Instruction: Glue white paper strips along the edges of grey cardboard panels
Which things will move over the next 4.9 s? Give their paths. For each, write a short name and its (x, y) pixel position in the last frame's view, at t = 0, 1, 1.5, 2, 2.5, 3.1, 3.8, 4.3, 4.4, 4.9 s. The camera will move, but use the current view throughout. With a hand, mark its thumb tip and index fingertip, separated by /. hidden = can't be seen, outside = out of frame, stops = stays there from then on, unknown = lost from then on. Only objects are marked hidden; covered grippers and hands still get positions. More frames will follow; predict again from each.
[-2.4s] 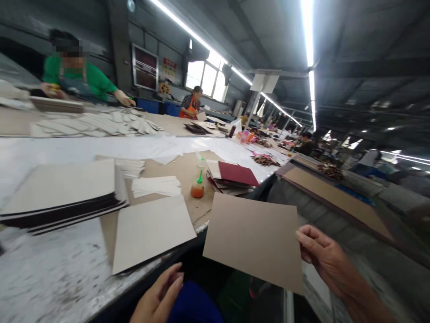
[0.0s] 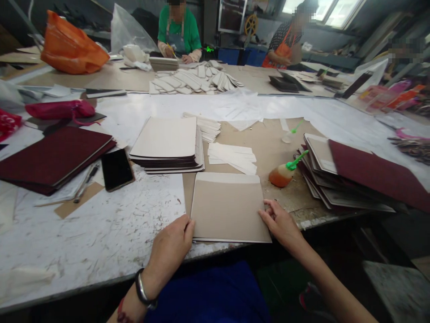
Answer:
left hand: (190, 223)/(188, 232) (192, 221)/(189, 231) (191, 222)/(190, 229) (192, 221)/(189, 230) (192, 221)/(188, 231) (188, 227)/(205, 214) (188, 228)/(210, 214) (188, 228)/(208, 213) (187, 229)/(208, 212) (202, 237)/(205, 211)

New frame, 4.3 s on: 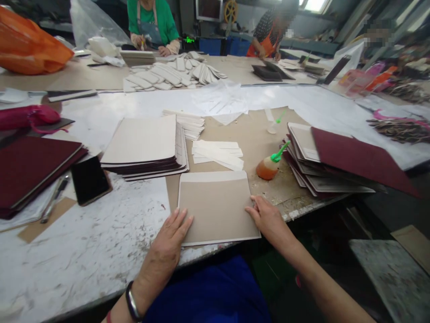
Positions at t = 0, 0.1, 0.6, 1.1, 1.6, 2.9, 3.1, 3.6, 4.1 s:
left hand: (174, 236)/(193, 218) (173, 236)/(192, 217) (189, 243)/(189, 216) stops
right hand: (249, 208)/(248, 201) (248, 207)/(248, 201) (248, 206)/(249, 201) (249, 207)/(248, 200) (249, 209)/(249, 204) (249, 209)/(249, 206) (249, 209)/(250, 209) (224, 198)/(231, 174) (212, 211)/(214, 190)

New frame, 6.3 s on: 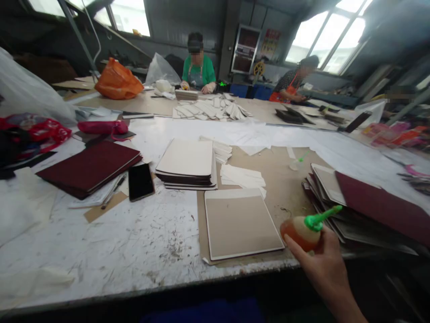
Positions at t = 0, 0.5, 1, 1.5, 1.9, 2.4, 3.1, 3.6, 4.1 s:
glue bottle with green nozzle: (302, 232) (307, 247) (289, 274) (266, 294) (274, 282) (275, 280) (265, 271) (279, 271) (277, 276)
right hand: (289, 235)/(310, 220) (296, 254)/(319, 238) (277, 279)/(289, 252) (261, 311)/(278, 271) (266, 288)/(281, 264) (279, 274)/(275, 260) (260, 275)/(267, 254) (273, 275)/(281, 256) (270, 281)/(278, 261)

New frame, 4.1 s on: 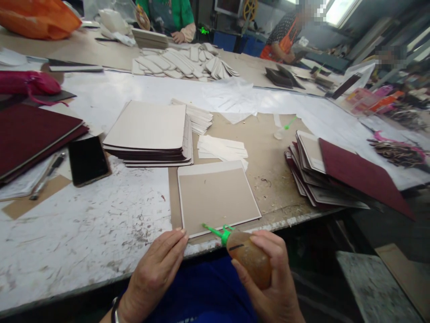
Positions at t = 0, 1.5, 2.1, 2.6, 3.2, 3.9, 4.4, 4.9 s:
glue bottle with green nozzle: (250, 257) (272, 213) (279, 171) stops
white paper strip: hidden hidden hidden (229, 151) (245, 124) (230, 193) (222, 219) (221, 217)
left hand: (180, 252)/(192, 240) (185, 242)/(190, 226) (226, 156)/(226, 154) (229, 151)/(226, 153) (232, 123)/(228, 128) (205, 188)/(199, 193) (194, 220)/(188, 230) (191, 217)/(185, 227)
right hand: (244, 259)/(253, 240) (289, 209)/(267, 204) (272, 172)/(281, 167) (272, 173)/(282, 168) (291, 189)/(298, 182) (269, 186)/(264, 191) (253, 205)/(256, 213) (250, 203)/(257, 213)

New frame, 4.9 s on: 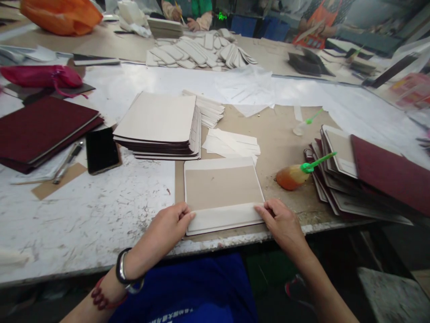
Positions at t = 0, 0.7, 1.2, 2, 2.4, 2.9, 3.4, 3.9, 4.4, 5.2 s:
white paper strip: (225, 217) (224, 217) (217, 192) (211, 166) (204, 162) (205, 168) (203, 192) (192, 194) (222, 241) (228, 214)
white paper strip: hidden (229, 210) (229, 185) (218, 163) (234, 146) (229, 142) (237, 143) (241, 143) stops
left hand: (193, 213)/(186, 223) (193, 213)/(184, 226) (187, 200)/(180, 216) (186, 162)/(175, 175) (186, 157)/(180, 158) (192, 169)/(192, 163) (183, 194)/(183, 186) (179, 192)/(180, 179) (188, 236)/(189, 237) (197, 215)/(194, 215)
right hand: (258, 205)/(265, 216) (263, 200)/(271, 215) (260, 155)/(263, 167) (239, 140)/(242, 151) (253, 132)/(256, 143) (249, 140)/(251, 146) (267, 135)/(264, 140) (194, 196)/(193, 204) (259, 231)/(263, 239) (260, 207)/(263, 206)

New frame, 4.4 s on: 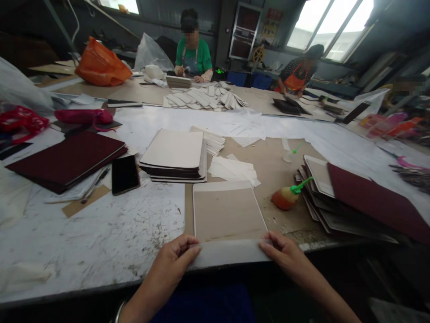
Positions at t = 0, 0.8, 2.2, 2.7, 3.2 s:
white paper strip: (230, 253) (233, 231) (231, 234) stops
left hand: (201, 246)/(201, 250) (207, 230)/(204, 231) (203, 233)/(200, 229) (195, 259)/(206, 241) (194, 257)/(206, 243)
right hand: (260, 244)/(265, 253) (260, 225)/(263, 224) (258, 225)/(261, 228) stops

